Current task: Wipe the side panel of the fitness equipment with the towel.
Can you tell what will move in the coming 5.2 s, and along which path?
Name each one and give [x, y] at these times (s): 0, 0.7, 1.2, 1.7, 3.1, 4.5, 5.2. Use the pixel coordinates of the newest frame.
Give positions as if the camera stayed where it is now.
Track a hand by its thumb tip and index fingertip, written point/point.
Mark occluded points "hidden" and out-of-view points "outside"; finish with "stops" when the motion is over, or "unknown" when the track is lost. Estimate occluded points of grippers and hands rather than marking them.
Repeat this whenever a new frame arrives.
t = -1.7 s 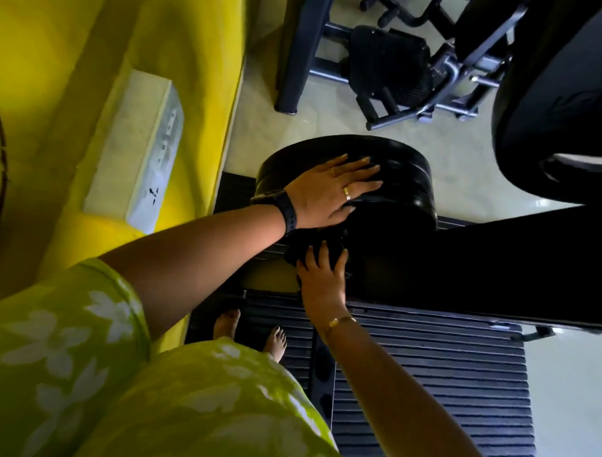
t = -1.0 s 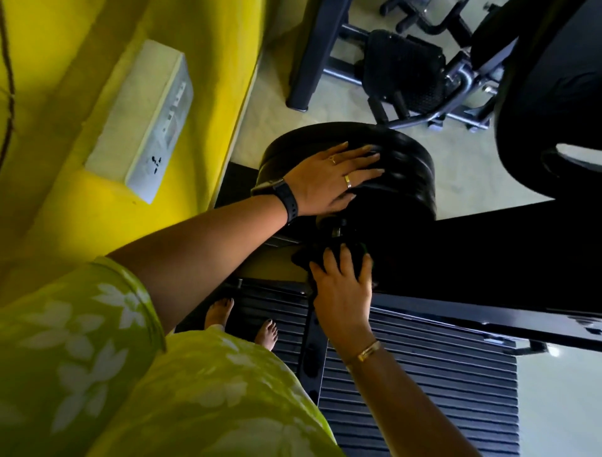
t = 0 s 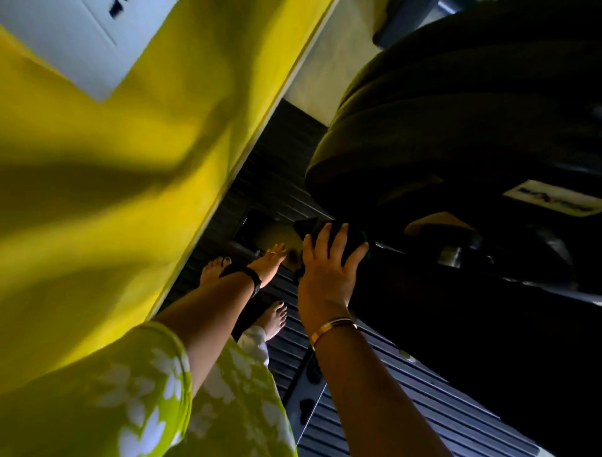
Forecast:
dark grey towel: [329, 237] [302, 228] [286, 230] [369, 270] hidden hidden hidden
left hand: [293, 256]/[291, 238] [277, 261]/[274, 230] [266, 261]/[272, 241] [311, 294]/[324, 272] unknown
right hand: [306, 272]/[311, 226] [279, 260]/[282, 221] [270, 256]/[272, 228] [335, 367]/[342, 304] unknown

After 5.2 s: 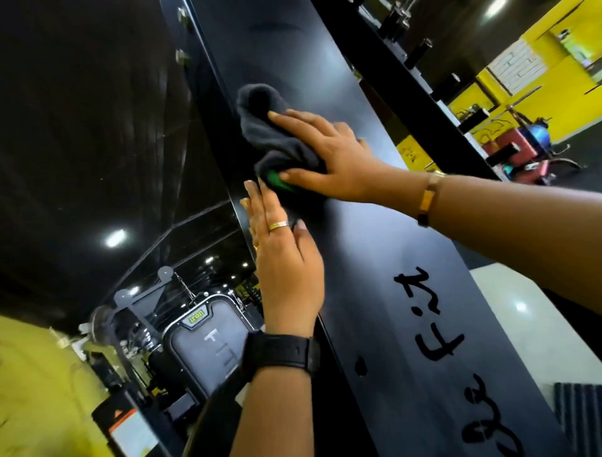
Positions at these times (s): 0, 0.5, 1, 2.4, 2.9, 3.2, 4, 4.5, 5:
dark grey towel: [275, 139] [350, 221] [381, 281] outside outside outside hidden hidden hidden
left hand: [298, 221]/[257, 177] [308, 233]/[261, 190] [354, 301]/[339, 244] [411, 413]/[390, 352] outside/[415, 419] outside outside unknown
right hand: [279, 174]/[273, 113] [347, 259]/[354, 195] [374, 321]/[389, 255] outside/[514, 444] outside outside unknown

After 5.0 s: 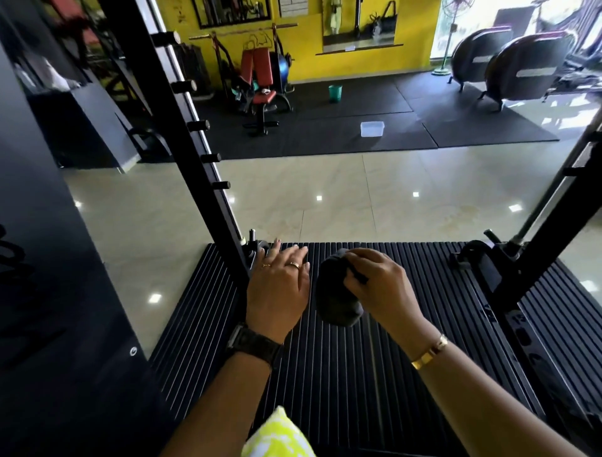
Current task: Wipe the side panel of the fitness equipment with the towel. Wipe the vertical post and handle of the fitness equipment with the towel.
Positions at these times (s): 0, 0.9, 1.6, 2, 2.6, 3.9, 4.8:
dark grey towel: [337, 290] [365, 234] [329, 166] [316, 149] [300, 119] [216, 110] [139, 131]
left hand: [307, 262]/[303, 253] [338, 195]/[340, 188] [312, 142]/[314, 142] [295, 138]/[296, 141] [283, 111]/[282, 114] [193, 111]/[189, 115] [119, 130]/[112, 135]
right hand: [345, 278]/[344, 260] [371, 214]/[369, 202] [332, 155]/[331, 149] [320, 134]/[319, 131] [298, 108]/[297, 113] [208, 97]/[206, 102] [125, 124]/[127, 129]

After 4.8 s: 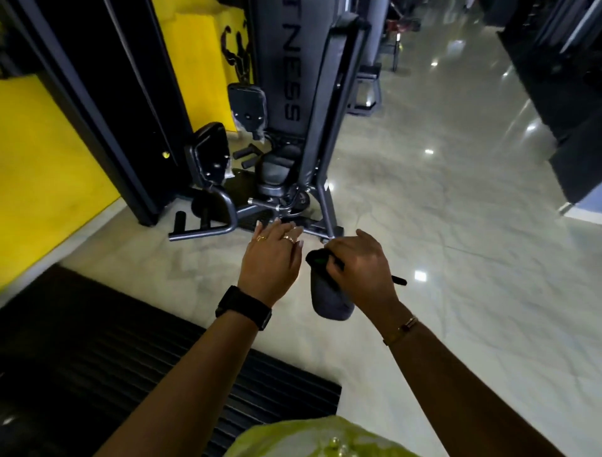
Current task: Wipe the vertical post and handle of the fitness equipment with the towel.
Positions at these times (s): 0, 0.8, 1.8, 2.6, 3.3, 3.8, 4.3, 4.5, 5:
dark grey towel: [328, 286] [184, 226] outside outside hidden hidden hidden hidden hidden
left hand: [297, 241]/[297, 229] [143, 198]/[145, 194] outside outside unknown
right hand: [338, 248]/[333, 255] [174, 188]/[173, 190] outside outside unknown

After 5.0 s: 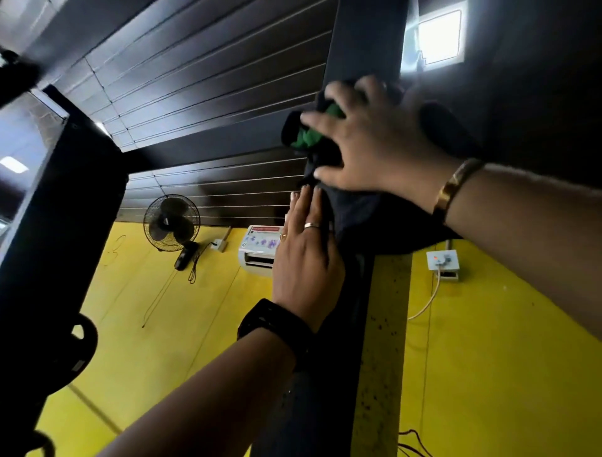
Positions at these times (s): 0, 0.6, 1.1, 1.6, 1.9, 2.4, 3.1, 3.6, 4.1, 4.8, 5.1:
dark grey towel: [376, 184] [375, 172] [390, 349] [336, 456] outside outside outside outside outside outside outside
left hand: [327, 226]/[315, 184] [320, 223]/[288, 174] [277, 208]/[308, 202] [358, 253]/[364, 201] [374, 287]/[386, 231] [360, 339]/[374, 270] [350, 351]/[371, 291] [346, 353]/[370, 292] [343, 362]/[372, 305] outside/[384, 441] outside/[365, 418]
right hand: [315, 167]/[308, 108] [309, 130]/[320, 103] [316, 310]/[313, 288] [276, 447]/[266, 400] [311, 430]/[303, 391] outside outside outside outside outside outside

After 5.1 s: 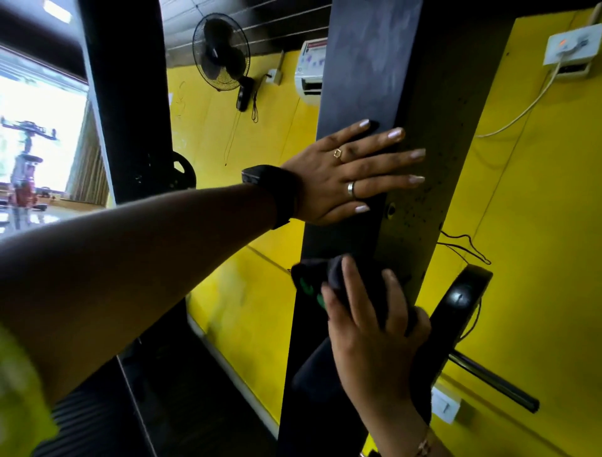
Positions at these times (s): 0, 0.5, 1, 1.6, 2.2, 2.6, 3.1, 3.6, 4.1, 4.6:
dark grey towel: [343, 316] [328, 337] [309, 325] [321, 325] [319, 337] [325, 369] [311, 379] [305, 361] [301, 388] [303, 385]
left hand: [373, 194]/[410, 160] [371, 198]/[413, 155] [369, 207]/[404, 159] [367, 226]/[388, 172] [361, 238]/[379, 187] [359, 239]/[376, 188] [358, 240]/[372, 191] [349, 275]/[363, 228] [332, 312]/[346, 273] [330, 311]/[344, 274]
right hand: [334, 302]/[330, 279] [322, 338]/[311, 313] [299, 331]/[289, 299] [304, 324]/[298, 299] [302, 334]/[297, 311] [317, 365]/[312, 347] [306, 386]/[295, 361] [295, 359]/[287, 335] [293, 388]/[287, 364] [299, 388]/[291, 364]

